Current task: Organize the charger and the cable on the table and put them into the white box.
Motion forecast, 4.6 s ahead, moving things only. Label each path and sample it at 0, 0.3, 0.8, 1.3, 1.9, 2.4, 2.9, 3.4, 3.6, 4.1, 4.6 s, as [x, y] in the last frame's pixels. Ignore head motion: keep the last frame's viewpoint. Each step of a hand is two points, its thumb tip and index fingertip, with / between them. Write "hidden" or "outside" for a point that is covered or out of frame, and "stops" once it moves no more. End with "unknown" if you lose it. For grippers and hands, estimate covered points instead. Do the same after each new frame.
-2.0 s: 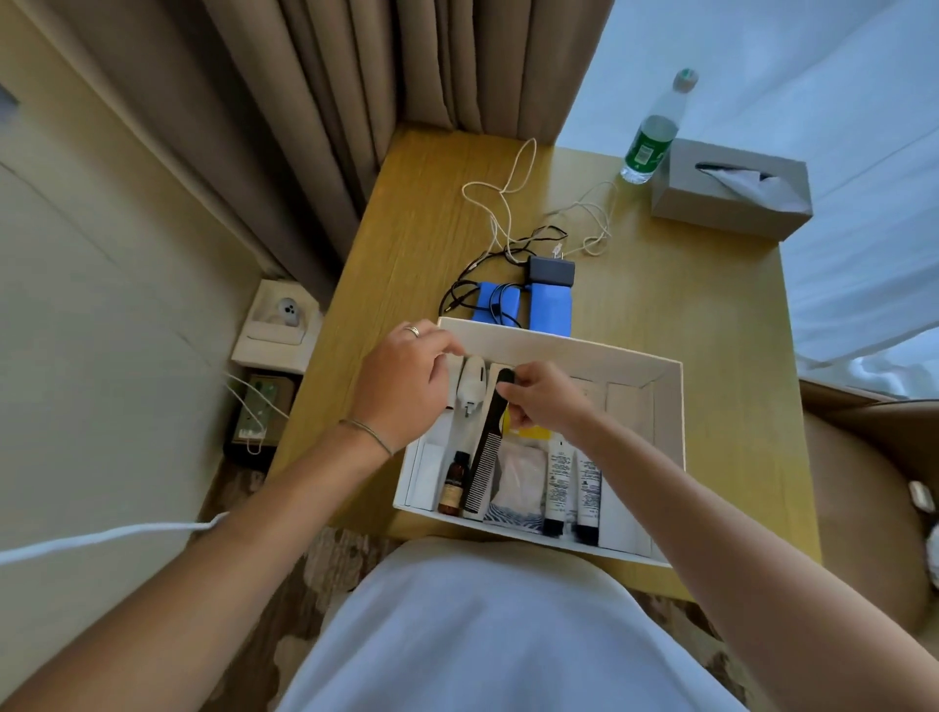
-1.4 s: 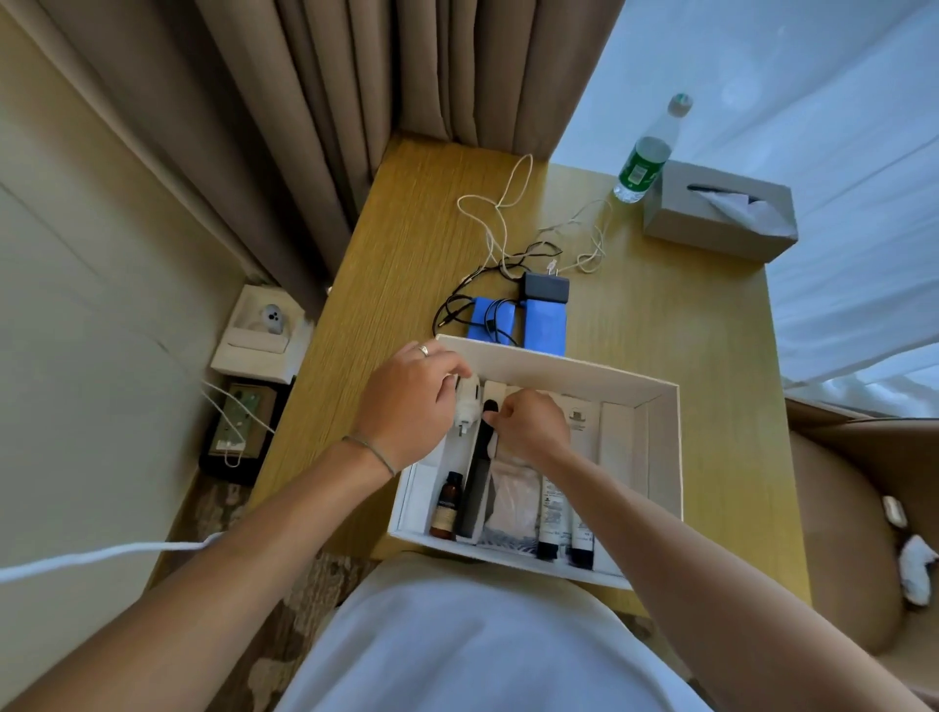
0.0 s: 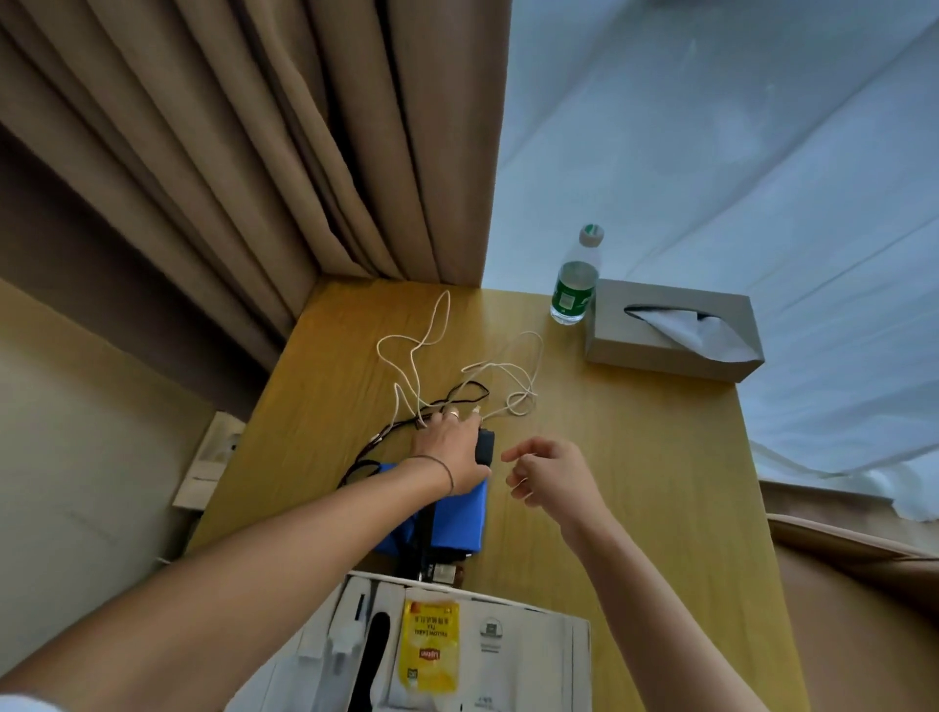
black charger with cord: [481, 446] [496, 448] [511, 399] [401, 283] [242, 225] [183, 233] [329, 467] [287, 338] [261, 355] [292, 567] [246, 348]
left hand: [488, 470]/[476, 426] [490, 428]/[487, 418] [522, 414]/[507, 380] [355, 262]/[450, 294] [158, 206]/[273, 226] [166, 239]/[233, 249] [292, 527]/[307, 430] [234, 421]/[204, 340] [272, 404]/[218, 345] [191, 630]/[260, 541] [30, 464]/[145, 383]
right hand: [528, 470]/[504, 464] [535, 466]/[510, 461] [576, 480]/[552, 473] [462, 404]/[452, 359] [418, 450]/[414, 446] [324, 441]/[369, 519] [363, 352]/[348, 400] [337, 454]/[327, 531] [280, 547]/[276, 590] [344, 490]/[349, 503] [364, 488]/[330, 490]

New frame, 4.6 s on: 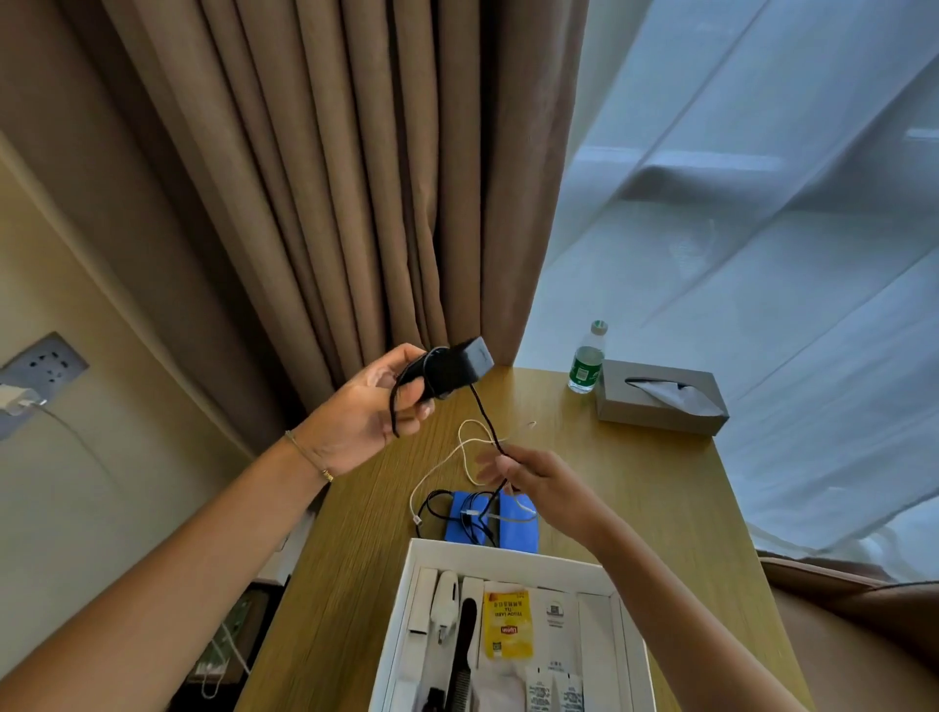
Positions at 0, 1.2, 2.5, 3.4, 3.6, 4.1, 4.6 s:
black charger with cord: [456, 367] [493, 350] [447, 395] [493, 428] [461, 413] [485, 502] [499, 546]
left hand: [432, 390]/[443, 371] [484, 376]/[467, 359] [444, 416]/[439, 375] [458, 449]/[477, 399] [444, 432]/[444, 395] [451, 509]/[483, 470] [460, 545]/[501, 505]
right hand: [499, 459]/[476, 461] [500, 399]/[470, 404] [454, 454]/[453, 485] [495, 450]/[486, 465] [471, 472]/[465, 507] [500, 467]/[503, 464] [500, 498]/[492, 508]

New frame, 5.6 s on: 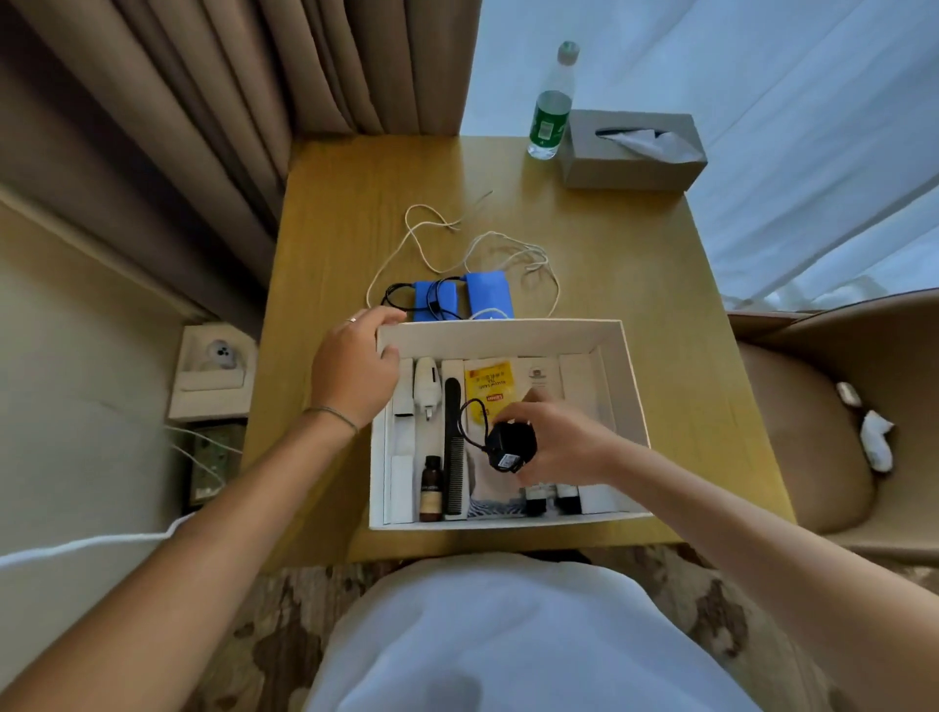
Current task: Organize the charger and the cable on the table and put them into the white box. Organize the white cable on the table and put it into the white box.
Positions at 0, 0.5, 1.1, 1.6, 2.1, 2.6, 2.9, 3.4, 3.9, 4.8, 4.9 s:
black charger with cord: [509, 445] [533, 471] [551, 457] stops
white cable: [477, 247] [477, 247] [477, 247] [513, 228] [499, 241] [518, 185] [529, 160] [520, 81] [452, 80] [440, 143] [430, 153]
left hand: [390, 343]/[403, 315] [391, 337]/[403, 317] [448, 292]/[460, 272] [483, 236]/[494, 238] [476, 243]/[468, 257] [523, 154]/[515, 177] [553, 94]/[541, 129] outside outside [488, 87]/[489, 174] [456, 81]/[498, 130]
right hand: [517, 481]/[495, 421] [538, 511]/[530, 443] [552, 279]/[538, 282] [575, 236]/[558, 231] [562, 222]/[551, 218] [550, 171]/[542, 126] [561, 124]/[557, 148] [540, 38]/[505, 31] [474, 159]/[476, 186] [543, 90]/[546, 130] [512, 96]/[509, 152]

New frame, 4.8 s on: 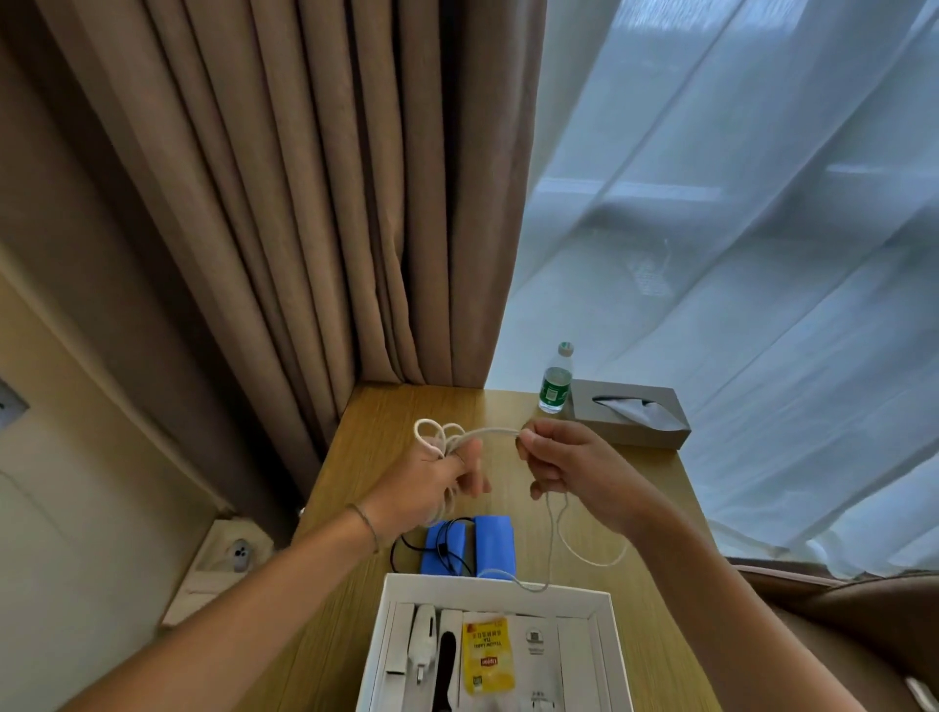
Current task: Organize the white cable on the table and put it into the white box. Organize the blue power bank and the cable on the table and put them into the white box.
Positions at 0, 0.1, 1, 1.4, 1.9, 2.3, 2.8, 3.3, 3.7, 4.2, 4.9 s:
white cable: [452, 448] [445, 449] [463, 466] [416, 443] [469, 495] [461, 538] [455, 532] [473, 548] [486, 576] [534, 653] [517, 694]
left hand: [481, 436]/[480, 486] [463, 423]/[492, 447] [501, 468]/[485, 507] [410, 387]/[442, 423] [497, 576]/[462, 530] [469, 574]/[448, 583] [489, 508]/[514, 531] [493, 514]/[505, 541] [525, 594]/[494, 618] [520, 668]/[521, 619] [547, 654]/[520, 602]
right hand: [520, 434]/[520, 462] [500, 433]/[495, 473] [515, 419]/[521, 452] [442, 526]/[453, 563] [470, 544]/[469, 570] [503, 543]/[517, 575] [509, 529]/[503, 568] [505, 572]/[500, 613] [573, 622]/[554, 630] [599, 674]/[576, 673] [577, 631]/[559, 633]

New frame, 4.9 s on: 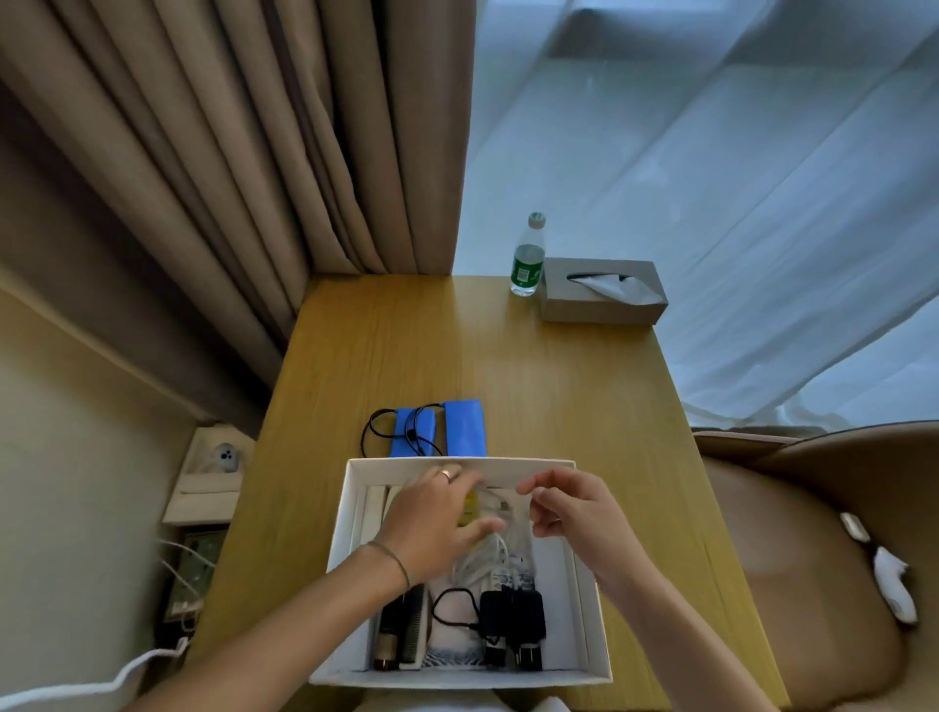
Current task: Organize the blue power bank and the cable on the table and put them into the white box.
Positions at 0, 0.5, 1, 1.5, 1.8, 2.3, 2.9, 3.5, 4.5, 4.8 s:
blue power bank with black cable: [465, 427] [465, 427] [473, 419] [479, 417] [478, 394] [466, 381] [486, 414] [472, 501] [483, 510] [487, 510]
left hand: [510, 517]/[485, 474] [447, 416]/[448, 399] [487, 423]/[455, 395] [488, 434]/[460, 388] [483, 428]/[463, 368] [476, 405]/[462, 342] [444, 329]/[435, 369] [445, 425]/[435, 462] [473, 542]/[476, 564] [483, 556]/[494, 557]
right hand: [539, 495]/[521, 498] [508, 383]/[491, 386] [533, 393]/[516, 390] [539, 396]/[524, 394] [518, 392]/[508, 389] [467, 372]/[467, 373] [513, 404]/[504, 385] [496, 502]/[491, 478] [532, 506]/[516, 494] [538, 518]/[522, 512]

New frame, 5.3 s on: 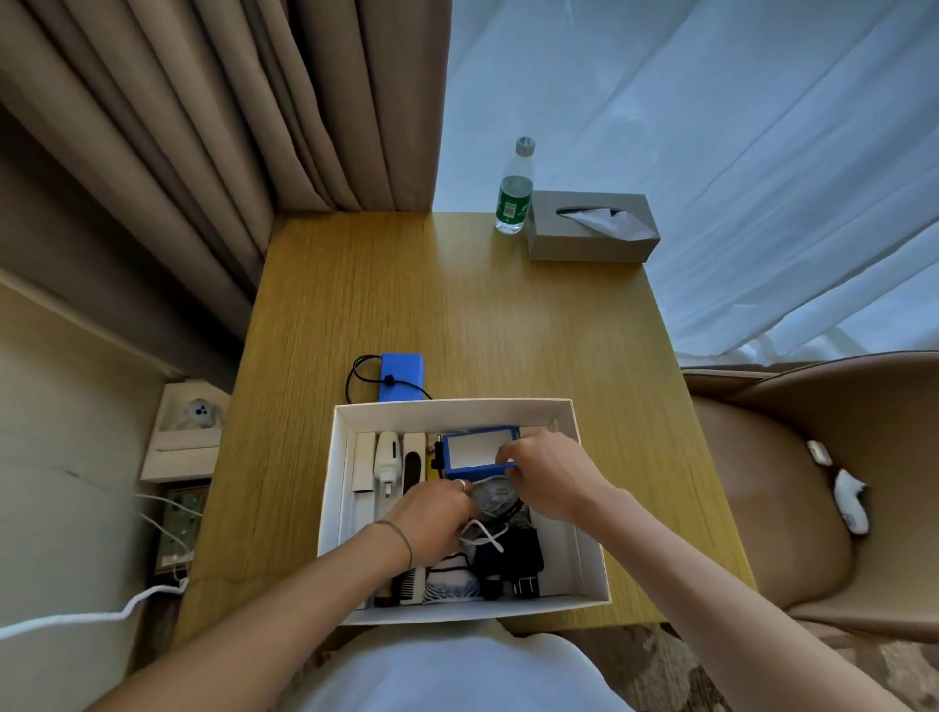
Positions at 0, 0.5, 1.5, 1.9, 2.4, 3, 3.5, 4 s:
blue power bank with black cable: [401, 377] [401, 377] [404, 393] [411, 360] [424, 275] [432, 352] [479, 455] [468, 496]
left hand: [460, 521]/[474, 521] [413, 413]/[435, 410] [432, 369]/[394, 339] [430, 340]/[402, 326] [422, 268]/[395, 242] [363, 278]/[368, 264] [411, 333]/[419, 309] [433, 402]/[434, 413]
right hand: [514, 459]/[499, 451] [476, 400]/[457, 396] [470, 357]/[451, 352] [485, 363]/[463, 356] [477, 305]/[455, 318] [463, 342]/[451, 320] [508, 448]/[496, 416] [494, 490]/[495, 467]

